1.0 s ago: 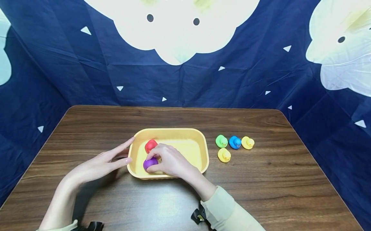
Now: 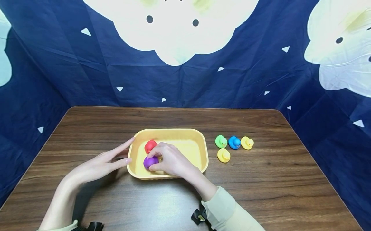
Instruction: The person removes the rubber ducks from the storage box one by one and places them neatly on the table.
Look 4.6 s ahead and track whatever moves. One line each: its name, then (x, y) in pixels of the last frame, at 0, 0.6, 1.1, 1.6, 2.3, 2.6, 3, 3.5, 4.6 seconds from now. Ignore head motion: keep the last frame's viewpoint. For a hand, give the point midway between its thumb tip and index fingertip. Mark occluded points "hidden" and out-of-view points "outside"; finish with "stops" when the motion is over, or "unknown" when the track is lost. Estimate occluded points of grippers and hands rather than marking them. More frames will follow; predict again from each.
purple rubber duck: (151, 163) (155, 159) (163, 155) (169, 152) (179, 147) (185, 146) (195, 144) (207, 141) (230, 142)
right hand: (143, 165) (146, 161) (155, 158) (163, 154) (174, 150) (179, 148) (190, 147) (203, 144) (226, 143)

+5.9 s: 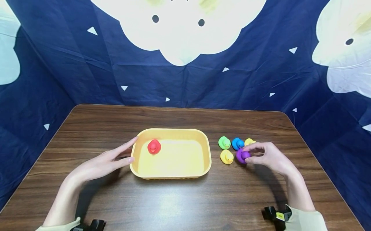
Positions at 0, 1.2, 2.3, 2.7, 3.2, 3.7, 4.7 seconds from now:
right hand: (240, 156) (237, 158) (242, 151) (243, 145) (236, 141) (225, 138) (194, 132)

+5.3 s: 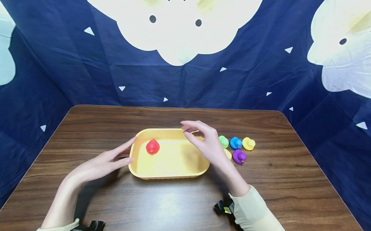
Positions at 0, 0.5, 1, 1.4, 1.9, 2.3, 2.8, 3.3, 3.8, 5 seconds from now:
right hand: (177, 128) (165, 126) (156, 127) (151, 128) (147, 130) (144, 132) (144, 135) (144, 141) (143, 145) (146, 150)

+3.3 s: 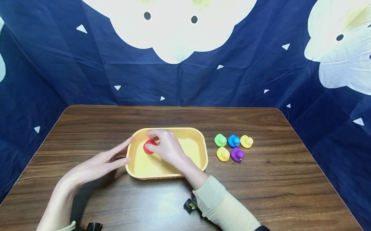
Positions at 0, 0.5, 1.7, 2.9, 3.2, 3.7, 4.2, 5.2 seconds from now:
red rubber duck: (150, 147) (150, 147) (150, 149) (149, 149) (152, 148) (158, 143) (169, 136) (186, 128)
right hand: (140, 140) (140, 145) (143, 150) (142, 151) (144, 150) (151, 145) (164, 138) (182, 130)

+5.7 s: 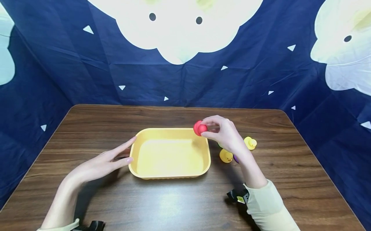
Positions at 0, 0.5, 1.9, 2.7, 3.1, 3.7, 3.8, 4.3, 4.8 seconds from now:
red rubber duck: (201, 128) (208, 128) (234, 136) (249, 141) (255, 144) (259, 153) (258, 154) (255, 157) (253, 156)
right hand: (196, 130) (204, 130) (231, 138) (245, 142) (252, 145) (255, 153) (254, 155) (252, 158) (251, 157)

